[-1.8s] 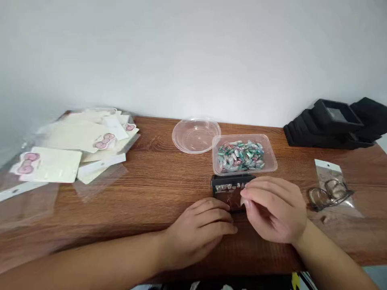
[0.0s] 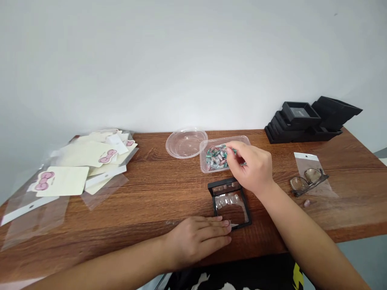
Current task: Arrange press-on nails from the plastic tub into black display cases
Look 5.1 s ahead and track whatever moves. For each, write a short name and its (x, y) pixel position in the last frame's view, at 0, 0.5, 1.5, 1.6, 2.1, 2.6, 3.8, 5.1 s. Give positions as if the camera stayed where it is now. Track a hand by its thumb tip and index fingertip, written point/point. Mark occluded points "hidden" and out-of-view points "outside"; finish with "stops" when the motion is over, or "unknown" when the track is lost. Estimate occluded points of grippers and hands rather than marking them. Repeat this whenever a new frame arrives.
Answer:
translucent pink press-on nail: hidden hidden (238, 209) (231, 213) (224, 210) (215, 206) (211, 219) (245, 187)
left hand: (218, 242)/(231, 240) (221, 241)/(231, 239) (227, 240)/(229, 214) (237, 241)/(239, 202) (229, 217)/(231, 200) (221, 211)/(222, 196) (221, 230)/(212, 211) (224, 228)/(231, 231)
right hand: (233, 150)/(227, 149) (228, 144)/(226, 146) (235, 209)/(234, 207) (228, 214)/(225, 212) (220, 209)/(220, 217) (215, 203)/(210, 214) (207, 215)/(210, 227) (245, 180)/(239, 190)

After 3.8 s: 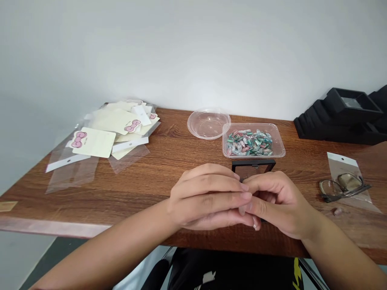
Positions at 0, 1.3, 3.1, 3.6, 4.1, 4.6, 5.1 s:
black hinged display case: (253, 173) (253, 173) (253, 173) (253, 173) (253, 189) stops
translucent pink press-on nail: (243, 209) (302, 179) hidden hidden hidden hidden hidden
left hand: (256, 224)/(246, 200) (243, 219)/(250, 223) (245, 211)/(239, 201) unknown
right hand: (241, 203)/(240, 216) (302, 170)/(291, 181) (258, 172)/(250, 180) (255, 173)/(251, 182) (257, 173)/(253, 183) stops

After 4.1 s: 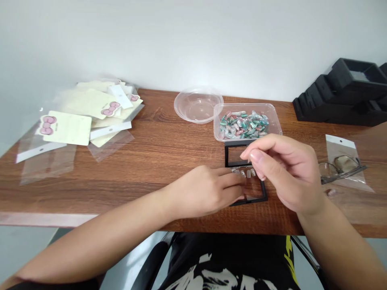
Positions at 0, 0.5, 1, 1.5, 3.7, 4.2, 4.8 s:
left hand: (243, 195)/(242, 192) (238, 215)/(243, 220) (241, 195)/(246, 199) (237, 198)/(242, 201) unknown
right hand: (249, 155)/(245, 166) (249, 156)/(247, 167) (249, 154)/(247, 165) (248, 149)/(246, 161) (260, 150)/(254, 162) (263, 147)/(250, 161) (258, 151)/(247, 161)

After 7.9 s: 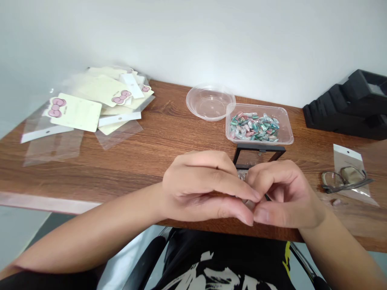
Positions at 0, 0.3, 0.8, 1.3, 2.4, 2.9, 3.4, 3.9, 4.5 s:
black hinged display case: (255, 167) (255, 167) (255, 167) (255, 167) (255, 171) (254, 170) (252, 170) (248, 171) (247, 172)
translucent pink press-on nail: (250, 205) (253, 198) (256, 190) (248, 188) (248, 195) hidden hidden hidden hidden
glittery clear press-on nail: (238, 192) (238, 192) (238, 192) (238, 192) (238, 192) (238, 192) (243, 197) (245, 199) (245, 199)
left hand: (264, 222)/(256, 203) (265, 217)/(263, 213) (249, 180)/(233, 188) (240, 204)/(241, 197) (230, 201)/(231, 193) (233, 203)/(228, 195) (237, 207)/(229, 198) (241, 210)/(232, 198) (239, 205)/(231, 200)
right hand: (246, 219)/(256, 218) (248, 206)/(259, 219) (259, 195)/(257, 202) (253, 188)/(256, 201) (256, 196)/(266, 207) (254, 202)/(243, 196) (262, 192)/(260, 194) (264, 191)/(257, 187) (279, 200)/(265, 186)

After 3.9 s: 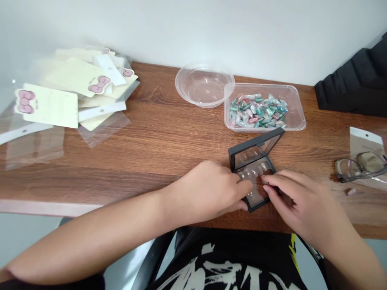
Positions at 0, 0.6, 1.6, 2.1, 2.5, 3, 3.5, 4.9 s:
left hand: (246, 205)/(236, 193) (244, 200)/(235, 195) (245, 199)/(236, 193) (245, 200)/(236, 192) (243, 196)/(234, 188) (251, 199)/(246, 172) (247, 188)/(247, 171) (252, 187)/(247, 167)
right hand: (272, 185)/(263, 180) (289, 194)/(272, 179) (274, 199)/(263, 194) (272, 193)/(266, 189) (267, 185)/(265, 184) (261, 185)/(258, 177) (260, 180)/(256, 168) (258, 168)/(261, 175)

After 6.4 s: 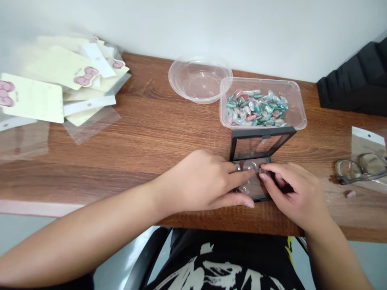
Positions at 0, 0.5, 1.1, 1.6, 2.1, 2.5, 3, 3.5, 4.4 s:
left hand: (255, 205)/(254, 171) (244, 174)/(240, 165) (236, 169)/(244, 166) (237, 170)/(246, 165) (249, 176)/(253, 164) (254, 186)/(254, 160) (250, 178)/(245, 158) (243, 172)/(240, 160) (251, 180)/(253, 163)

